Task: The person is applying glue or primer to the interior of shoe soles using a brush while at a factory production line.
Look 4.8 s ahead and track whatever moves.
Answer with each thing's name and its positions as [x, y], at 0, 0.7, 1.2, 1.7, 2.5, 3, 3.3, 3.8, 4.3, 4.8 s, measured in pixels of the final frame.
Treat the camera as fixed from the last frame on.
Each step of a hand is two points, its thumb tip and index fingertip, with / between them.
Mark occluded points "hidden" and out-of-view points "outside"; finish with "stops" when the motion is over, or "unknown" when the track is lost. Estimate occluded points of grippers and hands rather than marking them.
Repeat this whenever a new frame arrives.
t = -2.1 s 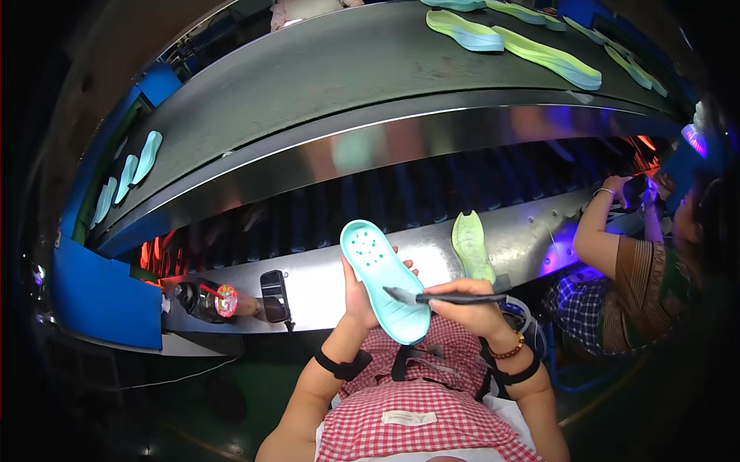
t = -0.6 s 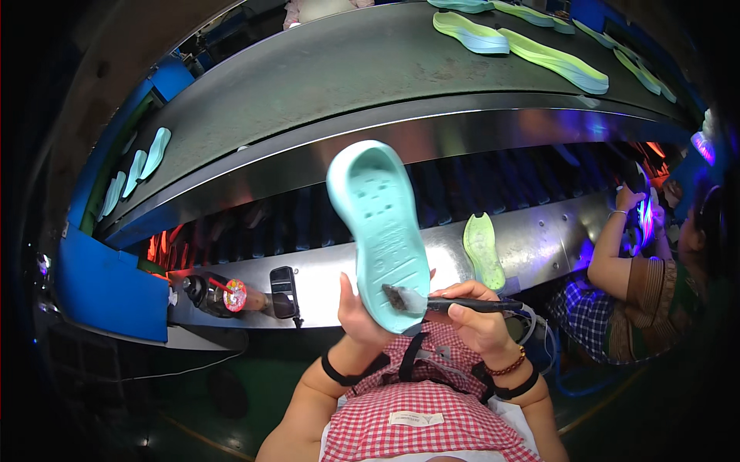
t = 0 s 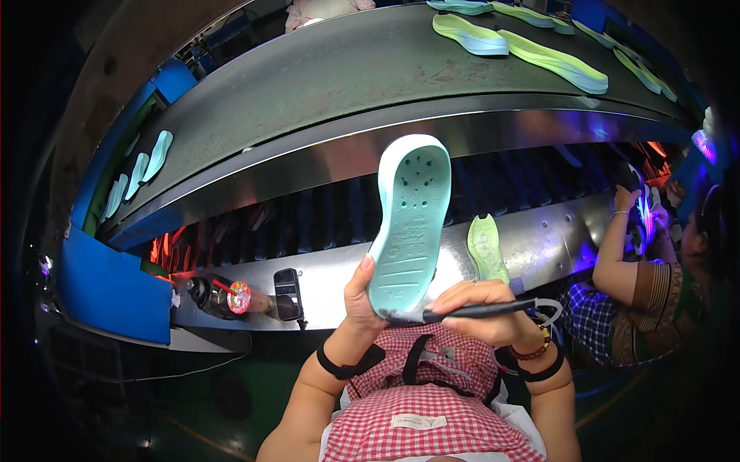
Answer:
black-handled glue brush: [457, 312] [471, 337] [483, 320] [494, 267] [503, 282] [493, 270] stops
light blue shoe sole: [410, 229] [436, 289] [422, 286] [438, 279] [186, 134] stops
left hand: [364, 256]/[407, 236] [409, 278]/[426, 281] [397, 279]/[411, 280] [412, 280]/[431, 276] [342, 121]/[338, 121] [334, 136]/[332, 126] [332, 137]/[331, 126] [335, 133]/[335, 124] [338, 133]/[337, 123] [323, 133]/[324, 122]
right hand: [447, 326]/[438, 312] [469, 340]/[449, 338] [480, 329]/[466, 318] [485, 268]/[482, 257] [503, 281]/[500, 275] [496, 270]/[492, 265] stops

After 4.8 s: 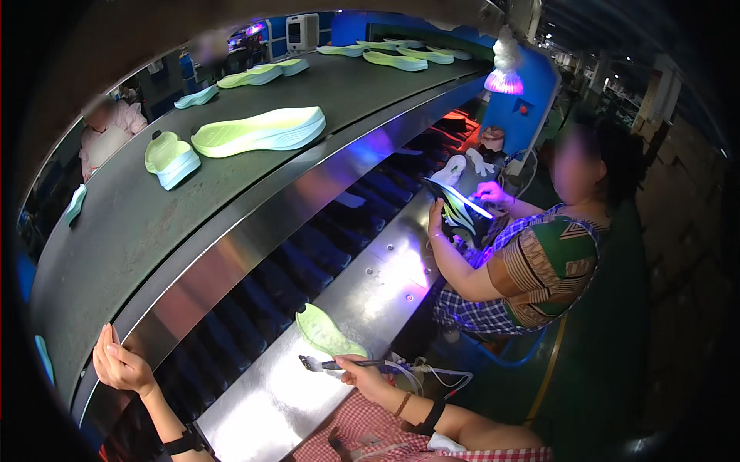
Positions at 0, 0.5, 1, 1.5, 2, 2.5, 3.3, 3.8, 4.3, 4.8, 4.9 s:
black-handled glue brush: [340, 364] [344, 367] [350, 363] [348, 362] [350, 360] [351, 361] [354, 359] stops
left hand: [109, 343]/[107, 326] [110, 341]/[107, 325] [116, 338]/[113, 324] [117, 337]/[114, 323] [118, 335]/[116, 321] [118, 335]/[114, 320] [119, 333]/[117, 317] [120, 328]/[117, 313] stops
right hand: [343, 360]/[337, 360] [343, 363]/[338, 363] [352, 360]/[346, 359] [350, 358]/[345, 358] [352, 357]/[347, 356] [353, 358]/[348, 356] stops

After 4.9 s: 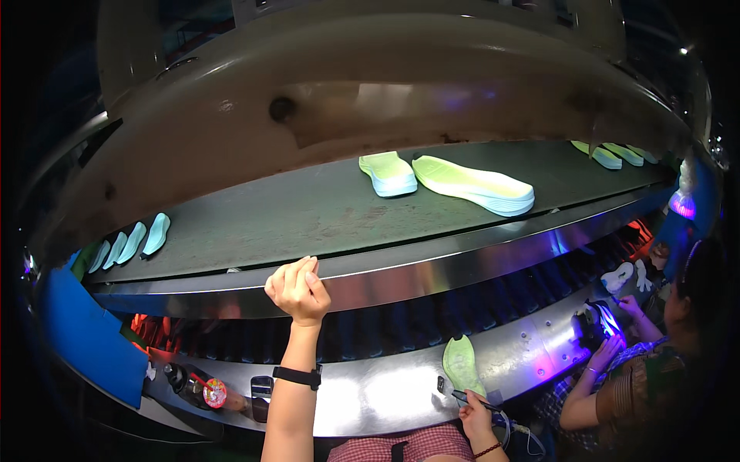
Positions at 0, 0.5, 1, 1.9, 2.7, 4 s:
left hand: [312, 272]/[312, 261] [314, 277]/[314, 268] [312, 272]/[313, 261] [318, 270]/[318, 261] [352, 294]/[305, 235] [395, 270]/[384, 255]

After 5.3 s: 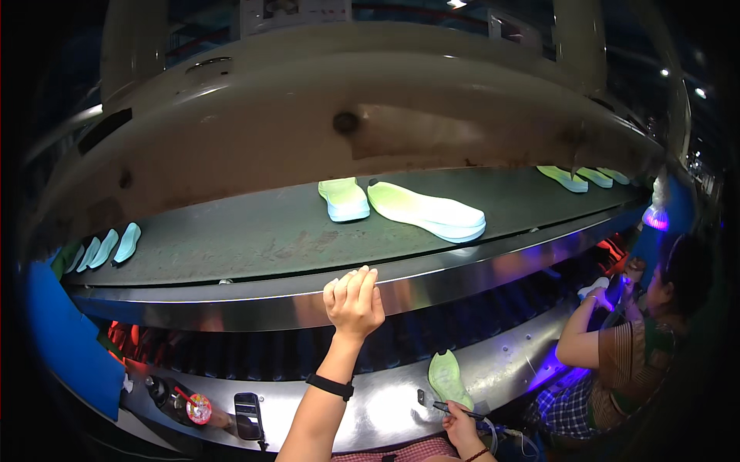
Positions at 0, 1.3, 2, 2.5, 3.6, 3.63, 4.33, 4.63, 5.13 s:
black-handled glue brush: [447, 408] [469, 413] [458, 412] [455, 411] [480, 395] [479, 396] [430, 383] [428, 376] [417, 428]
green and blue shoe sole: [343, 199] [343, 199] [343, 199] [339, 208] [389, 406] [392, 404] [412, 414] [409, 414] [386, 399]
green and blue shoe sole: [427, 211] [502, 201] [513, 186] stops
left hand: [375, 288]/[373, 273] [505, 237]/[502, 207] [349, 238]/[315, 202] [336, 233]/[324, 222] [359, 408]/[394, 415] [362, 409]/[392, 411] [366, 400]/[415, 393] [365, 399]/[411, 393] [346, 390]/[386, 382]
right hand: [452, 405]/[448, 404] [472, 406]/[466, 404] [459, 416]/[452, 415] [463, 409]/[458, 407] [479, 397]/[478, 392] [479, 397]/[477, 391] [427, 384]/[424, 378] [420, 378]/[419, 371] [406, 430]/[403, 421]

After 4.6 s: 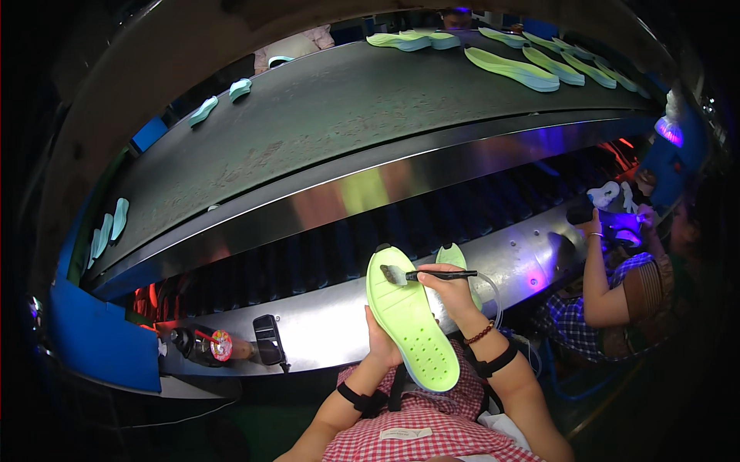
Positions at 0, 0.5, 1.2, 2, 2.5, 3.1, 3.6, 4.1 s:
black-handled glue brush: [428, 275] [419, 334] [430, 304] [433, 331] [442, 323] [441, 328] [428, 360] [447, 371]
green and blue shoe sole: [409, 319] [385, 304] [400, 315] [333, 287] [320, 282] [325, 268] [420, 264] [413, 317]
left hand: [367, 304]/[414, 294] [348, 296]/[387, 283] [350, 299]/[399, 285] [286, 308]/[343, 262] [264, 308]/[318, 252] [277, 303]/[331, 261] [351, 316]/[390, 295] [364, 326]/[392, 328]
right hand: [420, 277]/[419, 269] [408, 336]/[405, 327] [417, 322]/[412, 308] [426, 343]/[418, 328] [435, 342]/[427, 327] [438, 341]/[428, 326] [428, 370]/[415, 358] [444, 378]/[428, 373]

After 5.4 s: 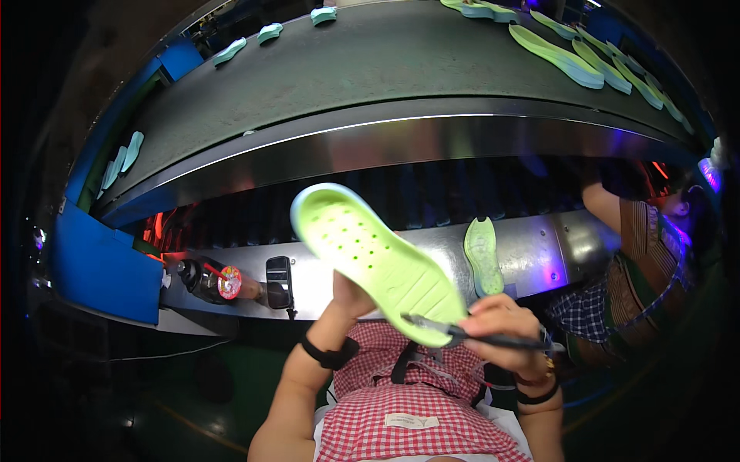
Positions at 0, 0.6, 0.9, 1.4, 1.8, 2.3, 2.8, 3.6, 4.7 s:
black-handled glue brush: [476, 335] [458, 266] [439, 282] [445, 284] [458, 323] [468, 325] [463, 290] [450, 312] [479, 326]
green and blue shoe sole: [379, 264] [415, 287] [412, 273] [405, 265] [380, 249] [364, 234] [364, 202] [409, 179] [466, 267]
left hand: [348, 250]/[397, 239] [368, 256]/[415, 244] [365, 254]/[403, 239] [348, 241]/[405, 219] [321, 237]/[378, 206] [297, 235]/[362, 194] [303, 237]/[364, 200] [354, 234]/[405, 217] [410, 258]/[433, 268]
right hand: [468, 340]/[466, 323] [448, 272]/[444, 261] [434, 285]/[431, 274] [439, 293]/[436, 280] [450, 324]/[445, 310] [461, 332]/[455, 318] [466, 296]/[459, 281] [438, 320]/[432, 303] [470, 337]/[455, 330]

